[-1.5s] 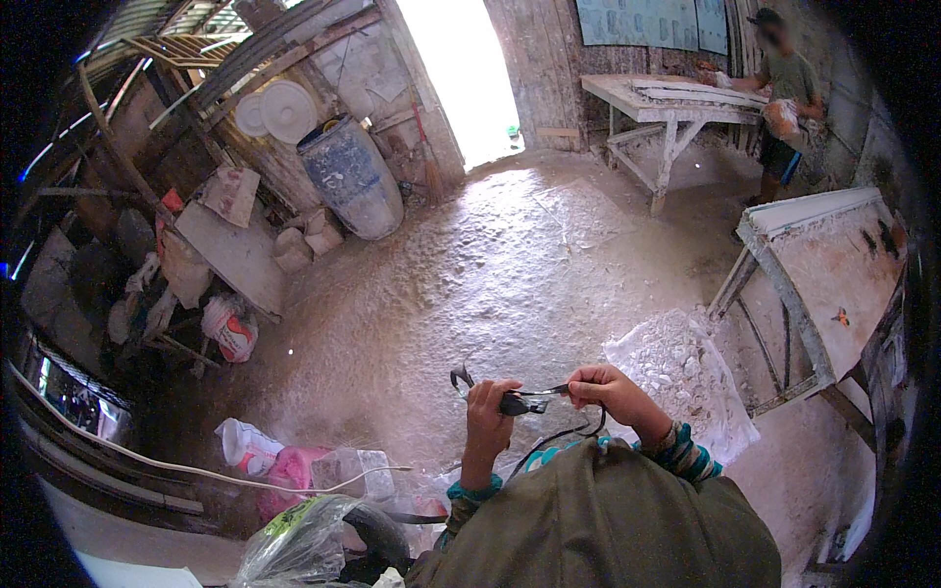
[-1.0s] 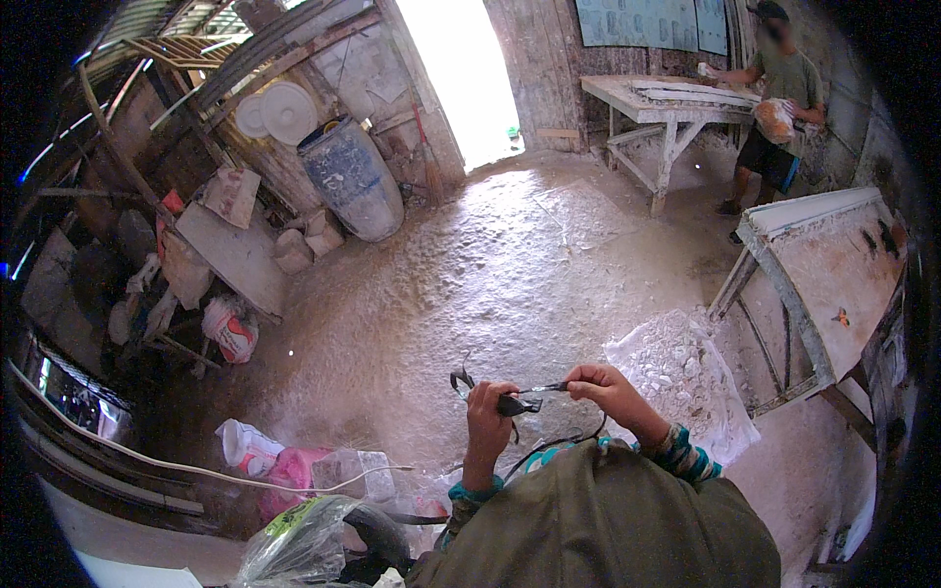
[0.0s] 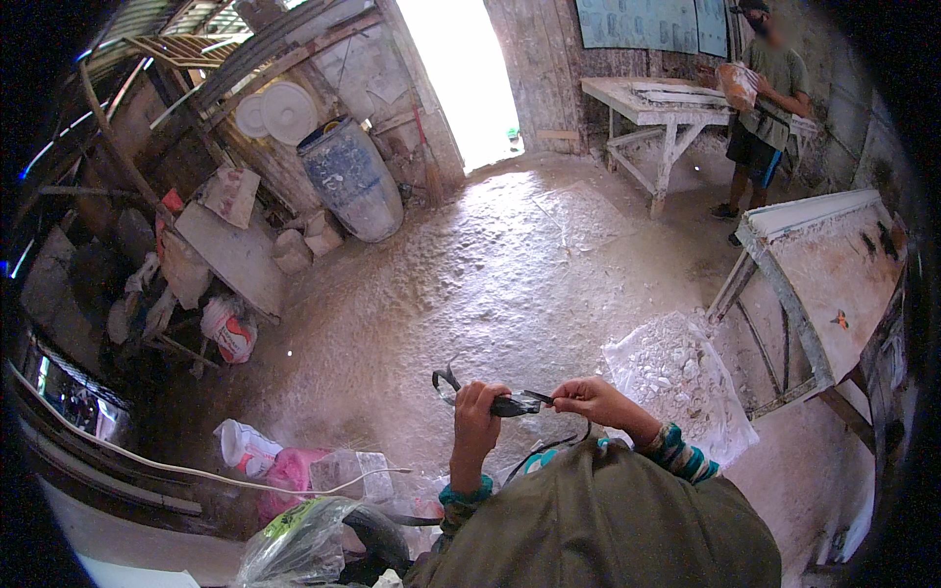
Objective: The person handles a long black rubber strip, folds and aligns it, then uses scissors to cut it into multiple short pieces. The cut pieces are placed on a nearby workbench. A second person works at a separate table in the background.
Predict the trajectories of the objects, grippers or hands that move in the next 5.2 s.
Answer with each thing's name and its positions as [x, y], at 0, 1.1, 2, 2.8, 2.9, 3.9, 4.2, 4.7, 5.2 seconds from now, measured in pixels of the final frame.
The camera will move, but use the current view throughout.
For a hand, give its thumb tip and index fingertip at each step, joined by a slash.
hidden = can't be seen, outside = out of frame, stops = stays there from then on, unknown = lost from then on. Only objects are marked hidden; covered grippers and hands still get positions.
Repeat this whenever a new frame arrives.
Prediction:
long black rubber strip: [507, 406] [506, 401] [504, 405] [534, 421] [534, 419] [543, 406] [543, 406] [549, 410] [534, 412]
left hand: [501, 403]/[504, 392] [497, 402]/[501, 392] [493, 405]/[498, 392] [539, 411]/[544, 402] [541, 411]/[545, 402] [550, 403]/[559, 404] [552, 404]/[559, 401] [568, 414]/[566, 403] [550, 404]/[555, 400]
right hand: [558, 404]/[553, 405] [558, 396]/[555, 382] [546, 418]/[548, 412] [556, 411]/[552, 409] [556, 411]/[552, 408] [560, 394]/[561, 392] [561, 392]/[561, 387] [560, 391]/[554, 392] [550, 406]/[545, 364]

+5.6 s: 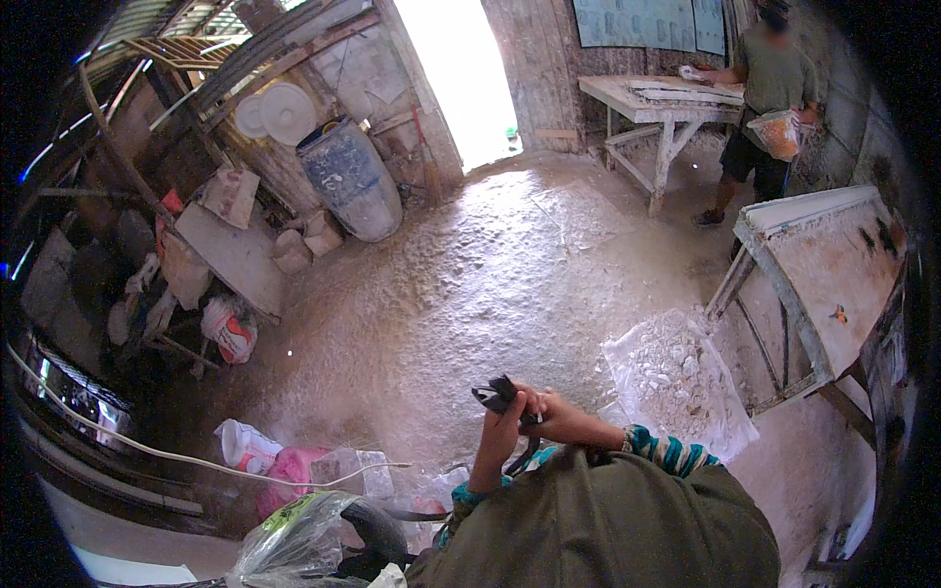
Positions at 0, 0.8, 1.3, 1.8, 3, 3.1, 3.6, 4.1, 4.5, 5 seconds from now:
long black rubber strip: [507, 400] [470, 413] [467, 421] [483, 386] [560, 414] [559, 411] [535, 399] stops
left hand: [522, 391]/[530, 402] [385, 393]/[402, 398] [377, 397]/[394, 401] [427, 375]/[445, 363] [564, 418]/[569, 398] [561, 416]/[566, 396] [532, 404]/[540, 384] [548, 399]/[555, 405] [551, 400]/[552, 408] [554, 409]/[557, 416]
right hand: [517, 431]/[508, 401] [525, 432]/[531, 417] [522, 443]/[527, 424] [542, 408]/[544, 404] [560, 423]/[569, 413] [556, 420]/[566, 411] [570, 383]/[571, 405] [563, 389]/[555, 392] stops

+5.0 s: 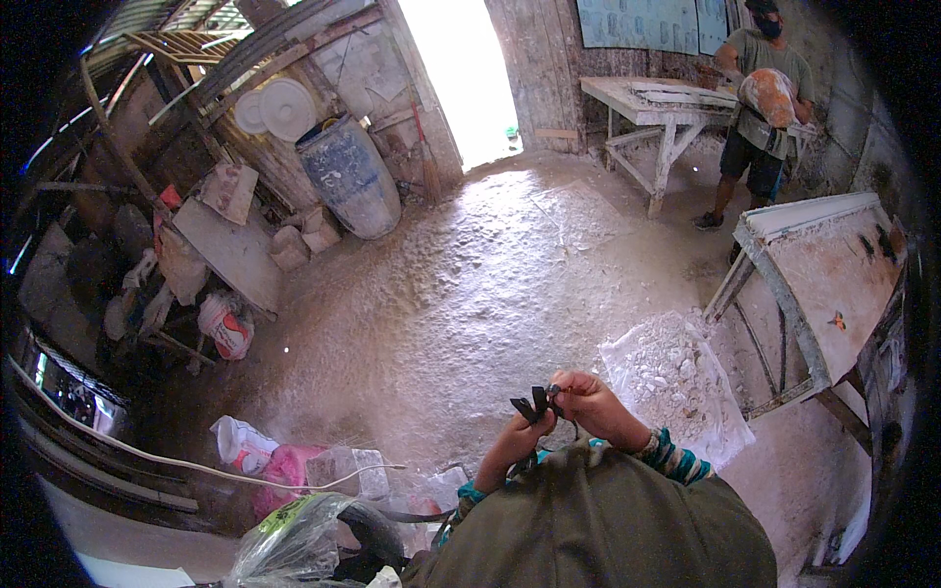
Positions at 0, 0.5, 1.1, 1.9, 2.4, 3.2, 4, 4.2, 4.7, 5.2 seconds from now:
long black rubber strip: [537, 407] [540, 406] [545, 410] [488, 410] [486, 415] [489, 420] [463, 426] [454, 425] [451, 426] [465, 418]
left hand: [552, 413]/[555, 420] [553, 413]/[564, 416] [560, 421]/[567, 421] [494, 405]/[514, 410] [475, 410]/[502, 413] [412, 411]/[447, 418] [385, 402]/[407, 422] [372, 401]/[394, 420] [366, 396]/[388, 412] [390, 386]/[410, 394]
right hand: [561, 395]/[556, 394] [565, 391]/[558, 398] [561, 394]/[556, 396] [520, 443]/[509, 391] [517, 449]/[511, 434] [516, 434]/[522, 420] [519, 444]/[511, 432] [518, 448]/[514, 439] [514, 448]/[512, 444] [522, 442]/[529, 442]

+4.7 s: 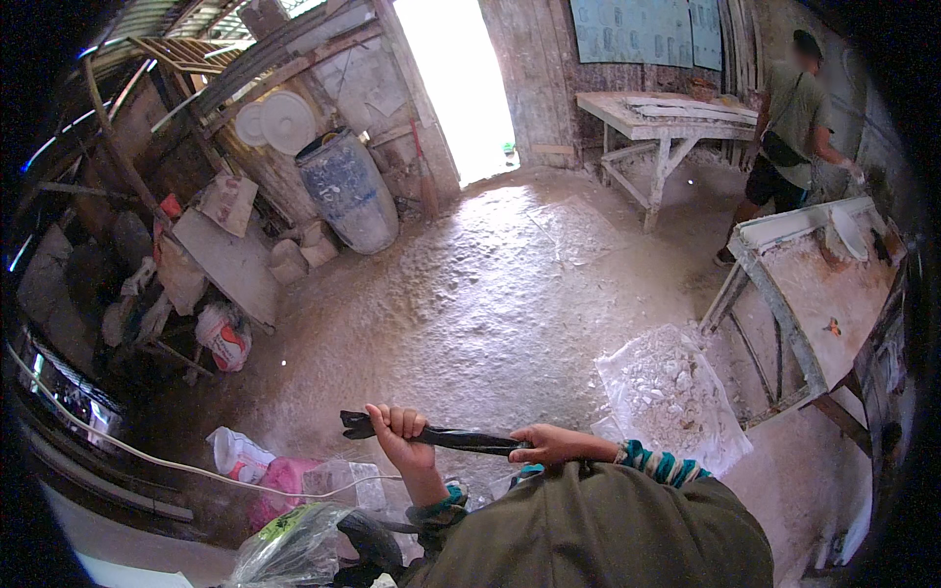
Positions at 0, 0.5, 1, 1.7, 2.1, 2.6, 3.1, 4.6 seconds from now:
long black rubber strip: [448, 438] [462, 430] [506, 392] [550, 434] [528, 415] [519, 415] [516, 414] [540, 425]
left hand: [365, 409]/[386, 425] [388, 399]/[407, 407] [536, 447]/[542, 441] [550, 436]/[557, 425] [515, 420]/[519, 410] [524, 418]/[528, 408] [527, 421]/[532, 421] [550, 433]/[553, 441]
right hand: [511, 459]/[508, 456] [518, 453]/[525, 454] [551, 415]/[562, 411] [551, 448]/[553, 434] [545, 416]/[555, 412] [568, 381]/[558, 396] [552, 408]/[541, 407] [559, 410]/[557, 407]

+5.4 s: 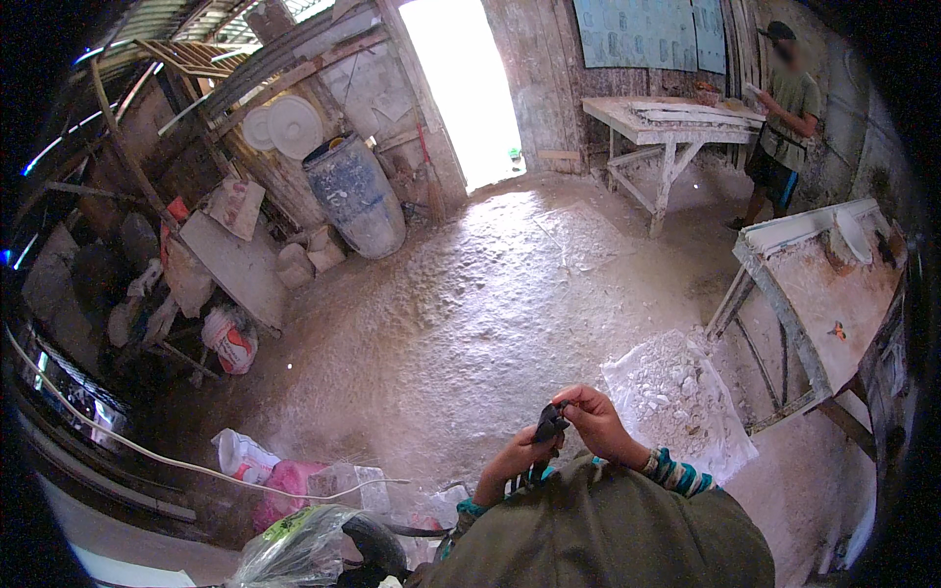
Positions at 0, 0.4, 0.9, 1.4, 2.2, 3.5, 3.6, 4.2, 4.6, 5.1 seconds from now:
long black rubber strip: [547, 426] [552, 427] [545, 425] [531, 434] [482, 425] [458, 435] [456, 430] [463, 430] [498, 375] [475, 421]
left hand: [556, 437]/[559, 443] [563, 439]/[565, 447] [557, 432]/[560, 438] [535, 428]/[540, 421] [480, 415]/[490, 426] [375, 420]/[396, 414] [374, 420]/[399, 408] [401, 405]/[418, 386] [512, 426]/[508, 406] [548, 441]/[548, 400]
right hand: [565, 410]/[559, 406] [570, 409]/[565, 405] [563, 412]/[555, 400] [534, 465]/[523, 401] [523, 462]/[508, 445] [508, 454]/[504, 450] [509, 449]/[508, 449] [516, 449]/[518, 451] [532, 412]/[536, 424] [541, 441]/[539, 432]

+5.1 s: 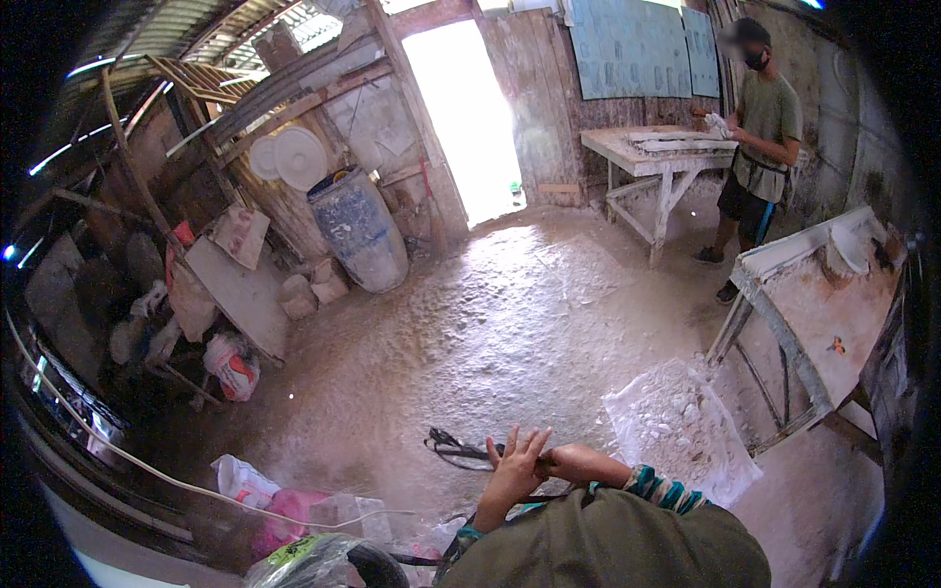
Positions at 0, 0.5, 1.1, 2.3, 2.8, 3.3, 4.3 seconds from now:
long black rubber strip: [478, 454] [490, 481] [496, 490] [534, 445] [513, 445] [529, 450] [535, 463]
left hand: [549, 473]/[549, 433] [556, 488]/[554, 465] [552, 493]/[558, 474] [525, 455]/[533, 442] [521, 450]/[525, 444] [542, 457]/[550, 450] [549, 464]/[549, 469]
right hand: [542, 472]/[541, 464] [552, 480]/[555, 473] [561, 485]/[564, 482] [544, 451]/[543, 428] [559, 430]/[544, 435] [555, 437]/[544, 433] [560, 438]/[550, 435]

